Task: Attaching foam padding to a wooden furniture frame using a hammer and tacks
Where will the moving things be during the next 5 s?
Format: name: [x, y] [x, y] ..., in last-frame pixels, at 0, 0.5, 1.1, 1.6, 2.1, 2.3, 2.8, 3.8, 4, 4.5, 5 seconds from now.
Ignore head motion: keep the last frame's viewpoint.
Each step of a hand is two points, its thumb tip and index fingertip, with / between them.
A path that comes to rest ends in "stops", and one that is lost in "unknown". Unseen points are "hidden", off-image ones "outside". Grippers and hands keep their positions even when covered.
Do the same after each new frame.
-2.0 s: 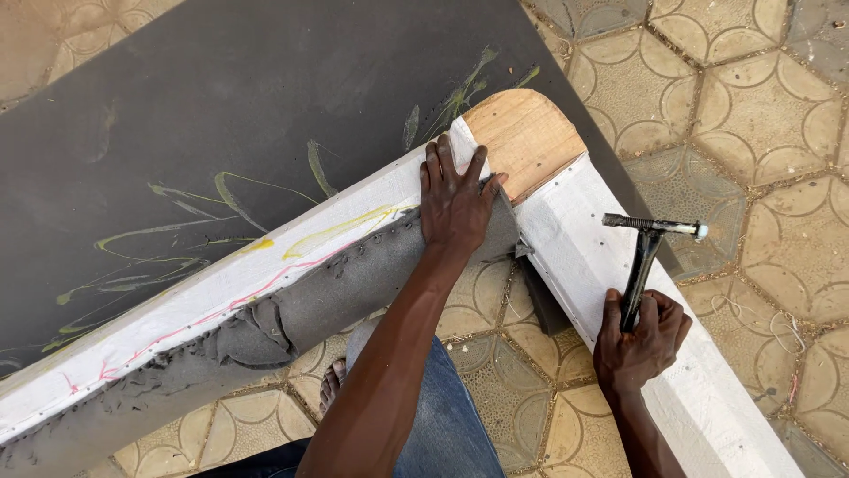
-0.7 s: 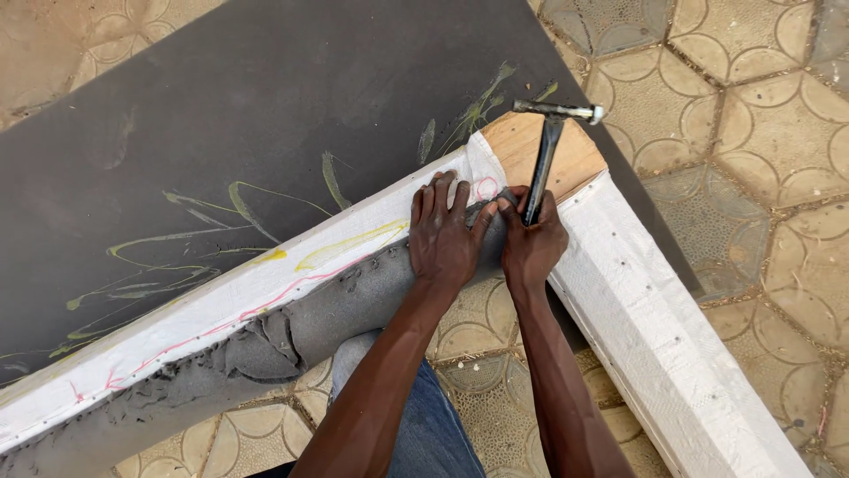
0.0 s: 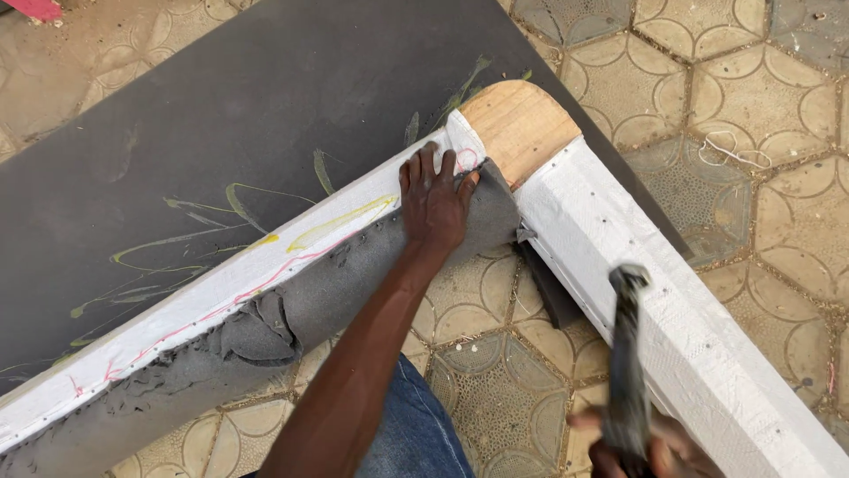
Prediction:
black-handled tack hammer: [626, 358] [733, 378] [531, 164] [528, 164] [596, 163] [512, 162] [528, 186] [538, 187] [584, 256] [603, 254] [502, 195]
left hand: [477, 174]/[453, 159] [499, 165]/[486, 149] [476, 114]/[451, 110] [470, 109]/[451, 98] [463, 114]/[445, 99] [464, 116]/[448, 99] [465, 118]/[451, 108] [460, 126]/[448, 116] [463, 131]/[447, 115] [476, 144]/[443, 132] [465, 143]/[445, 133]
right hand: [652, 438]/[602, 398] [642, 410]/[576, 361] [517, 233]/[545, 193] [524, 228]/[545, 187] [563, 239]/[600, 202] [511, 223]/[528, 189] [524, 244]/[544, 203] [515, 246]/[539, 209] [591, 329]/[576, 267] [596, 338]/[593, 285] [503, 245]/[517, 214]

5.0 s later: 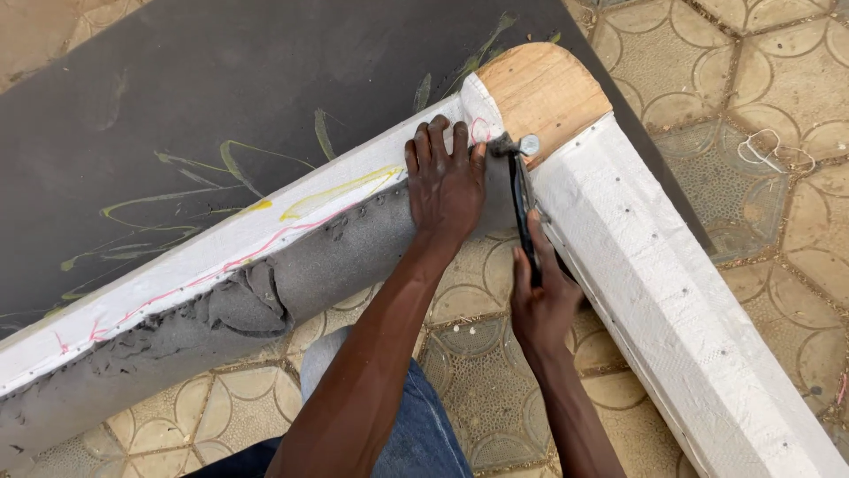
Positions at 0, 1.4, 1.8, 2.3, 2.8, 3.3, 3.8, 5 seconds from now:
black-handled tack hammer: [521, 199] [764, 366] [557, 204] [558, 216] [524, 211] [514, 196] [493, 183] [487, 187]
left hand: [482, 142]/[461, 130] [473, 149]/[451, 129] [470, 138]/[456, 122] [466, 136]/[455, 121] [466, 137]/[457, 120] [466, 133]/[457, 120] [461, 133]/[451, 118] [453, 133]/[452, 118]
right hand: [520, 253]/[537, 220] [676, 426]/[672, 358] [539, 267]/[565, 227] [526, 267]/[557, 240] [506, 253]/[526, 230] [504, 239]/[524, 207] [491, 233]/[504, 200] [486, 234]/[498, 200]

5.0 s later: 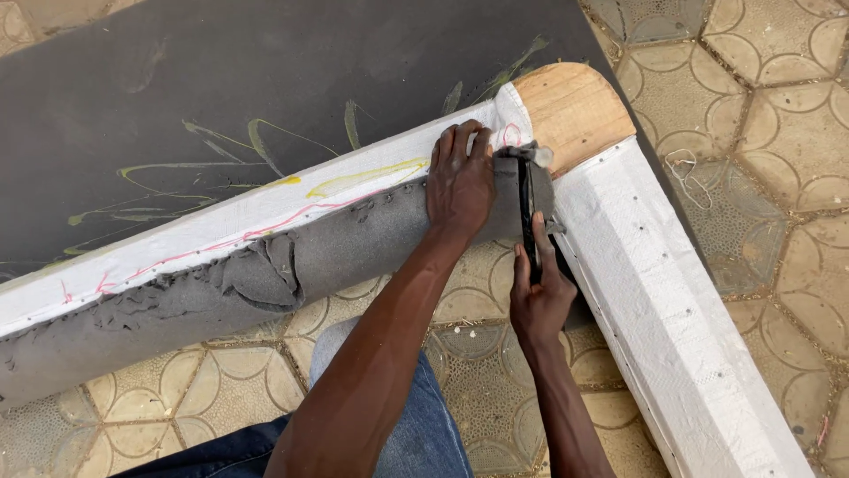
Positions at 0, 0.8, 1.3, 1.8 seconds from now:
black-handled tack hammer: [527, 206] [520, 229] [521, 216] [566, 221]
right hand: [520, 252]/[538, 219] [515, 265]/[541, 240] [512, 253]/[537, 225] [535, 273]/[576, 247]

